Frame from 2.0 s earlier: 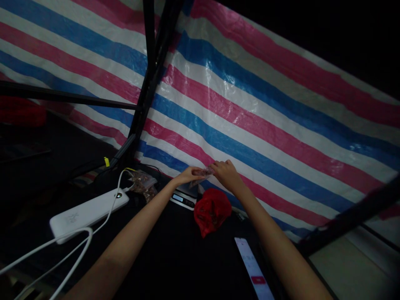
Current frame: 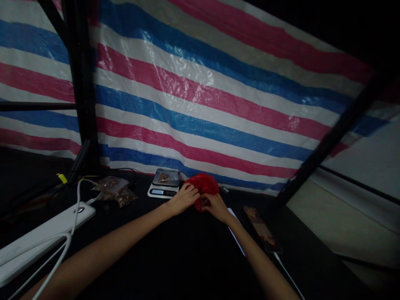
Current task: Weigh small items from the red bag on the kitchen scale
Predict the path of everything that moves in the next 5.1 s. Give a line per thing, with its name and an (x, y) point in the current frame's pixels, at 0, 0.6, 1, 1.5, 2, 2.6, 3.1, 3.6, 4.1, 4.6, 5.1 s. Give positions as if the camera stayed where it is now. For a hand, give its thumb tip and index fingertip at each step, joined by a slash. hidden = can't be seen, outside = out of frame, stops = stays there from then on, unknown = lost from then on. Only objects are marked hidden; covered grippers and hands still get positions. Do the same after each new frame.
red plastic bag: (202, 189) (200, 190) (193, 196) (193, 196) (193, 196) (193, 196) (193, 196) (194, 194) (202, 188) (200, 193) (191, 197)
small clear plastic cup: (205, 202) (207, 199) (209, 197) (197, 176) (192, 159) (177, 153) (198, 196) (205, 199) (204, 200) (202, 205) (201, 199)
small clear zip bag of brown pieces: (166, 177) (166, 177) (166, 177) (169, 175) (174, 164) (169, 164) (167, 174) stops
left hand: (197, 200)/(198, 198) (189, 204)/(192, 200) (168, 184)/(177, 170) (175, 184)/(176, 172) (179, 167)/(183, 163) (176, 161)/(180, 160) (171, 181)/(171, 168) (191, 220)/(195, 210) (199, 202)/(198, 201) (187, 208)/(187, 207) (176, 182)/(177, 170)
right hand: (204, 207)/(200, 200) (202, 203)/(202, 195) (209, 200)/(208, 191) (198, 181)/(196, 172) (193, 162)/(191, 155) (178, 152)/(178, 153) (205, 193)/(198, 190) (207, 200)/(201, 197) (202, 208)/(200, 201) (200, 212)/(199, 202) (202, 205)/(198, 195)

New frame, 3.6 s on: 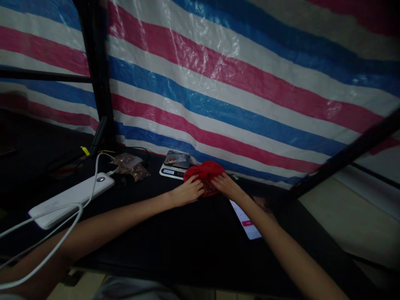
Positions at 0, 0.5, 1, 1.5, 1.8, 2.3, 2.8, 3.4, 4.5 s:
red plastic bag: (204, 178) (212, 173) (210, 177) (201, 180) (201, 180) (201, 180) (201, 180) (201, 180) (211, 175)
small clear plastic cup: (214, 183) (213, 184) (211, 188) (211, 183) (207, 179) (202, 150) (192, 151) (214, 185) (212, 184)
left hand: (199, 200)/(204, 192) (209, 185)/(208, 184) (196, 189)/(197, 188) (186, 164)/(188, 152) (186, 163)/(188, 156) (192, 159)/(198, 156) (191, 157)/(194, 155) (187, 157)/(189, 145) (206, 178)/(207, 178)
right hand: (216, 184)/(210, 181) (211, 191)/(209, 185) (209, 195)/(208, 185) (211, 188)/(208, 179) (209, 184)/(205, 175) (201, 154)/(198, 146) (196, 150)/(192, 149) (217, 187)/(213, 183) (208, 190)/(208, 181)

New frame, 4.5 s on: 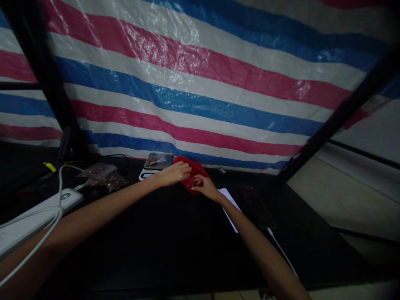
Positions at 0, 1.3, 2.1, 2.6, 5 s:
red plastic bag: (193, 173) (187, 180) stops
small clear plastic cup: (196, 182) (187, 155) (164, 142) (198, 168) (197, 173)
small clear zip bag of brown pieces: (158, 161) (165, 158) (153, 153) (161, 156) (163, 160)
left hand: (187, 178)/(188, 177) (166, 163)/(168, 155) (156, 150)/(162, 147) (163, 159)/(164, 151) (176, 163)/(175, 157)
right hand: (191, 189)/(192, 180) (184, 158)/(183, 150) (166, 145)/(159, 140) (200, 173)/(195, 163) (196, 178)/(193, 170)

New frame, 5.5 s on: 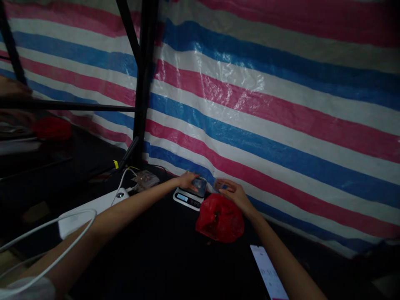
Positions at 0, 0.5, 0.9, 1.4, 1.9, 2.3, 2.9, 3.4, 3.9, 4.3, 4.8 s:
small clear plastic cup: (221, 185) (211, 180) (206, 169) (210, 163) (239, 240) (196, 252) (193, 257) stops
small clear zip bag of brown pieces: (198, 183) (197, 180) (191, 175) (190, 176) (195, 186) (195, 186) (195, 186) (197, 182) (198, 179) (195, 177) (196, 181)
left hand: (198, 191)/(201, 178) (199, 183)/(201, 179) (199, 172)/(202, 170) (200, 173)/(204, 170) (205, 183)/(208, 176) (198, 225)/(204, 226) (195, 204)/(200, 203) (202, 190)/(204, 180) (204, 179)/(208, 173) (202, 177)/(207, 172) (202, 177)/(201, 165)
right hand: (220, 191)/(217, 181) (210, 183)/(209, 175) (208, 170)/(204, 166) (216, 166)/(209, 161) (241, 252)/(237, 232) (195, 265)/(197, 246) (208, 249)/(206, 250) (211, 244)/(209, 244) (207, 170)/(207, 170) (205, 166)/(204, 165) outside/(204, 236)

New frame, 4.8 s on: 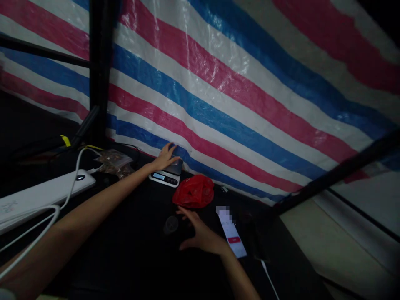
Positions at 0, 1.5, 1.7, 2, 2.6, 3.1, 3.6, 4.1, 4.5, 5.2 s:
red plastic bag: (194, 192) (201, 184) (201, 184) (201, 184) (200, 183) (201, 195) (203, 202) (201, 203) (200, 204) (202, 198)
small clear plastic cup: (171, 224) (203, 203) (203, 203) (203, 208) (196, 194) (202, 197) (210, 207) (213, 207) hidden hidden
left hand: (180, 158)/(178, 146) (192, 170)/(194, 168) (191, 169)/(192, 167) (191, 168)/(192, 163) (187, 176)/(185, 171) (187, 193)/(180, 190) (208, 179)/(200, 177) (207, 188)/(200, 193) (210, 186)/(211, 189) (213, 183)/(215, 185)
right hand: (182, 258)/(181, 208) (204, 209)/(200, 201) (203, 209)/(199, 201) (204, 213)/(198, 204) (195, 199)/(195, 191) (206, 203)/(209, 196) (218, 203)/(215, 201) (214, 209)/(216, 203) (209, 207)/(211, 202) (207, 207)/(206, 204)

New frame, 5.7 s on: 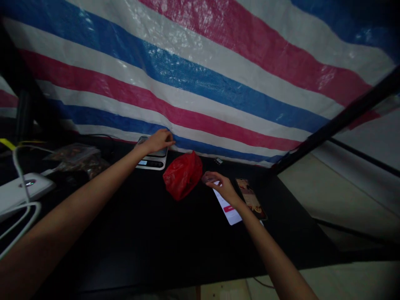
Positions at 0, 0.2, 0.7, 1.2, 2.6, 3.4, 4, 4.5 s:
small clear plastic cup: (209, 178) (213, 173) (187, 157) (174, 139) (200, 174) (193, 178) (187, 180) (196, 173)
small clear zip bag of brown pieces: (160, 146) (157, 145) (142, 141) (147, 139) (147, 145) stops
left hand: (175, 144)/(171, 143) (167, 151)/(166, 140) (151, 147)/(153, 138) (161, 147)/(163, 138) (179, 161)/(186, 156) (175, 189)/(173, 182) (179, 170)/(179, 172) (152, 173)/(165, 165)
right hand: (206, 183)/(205, 174) (211, 177)/(210, 168) (187, 162)/(187, 153) (170, 142)/(173, 135) (203, 177)/(201, 171) (183, 172)/(180, 170) (179, 187)/(177, 178) (193, 180)/(193, 171)

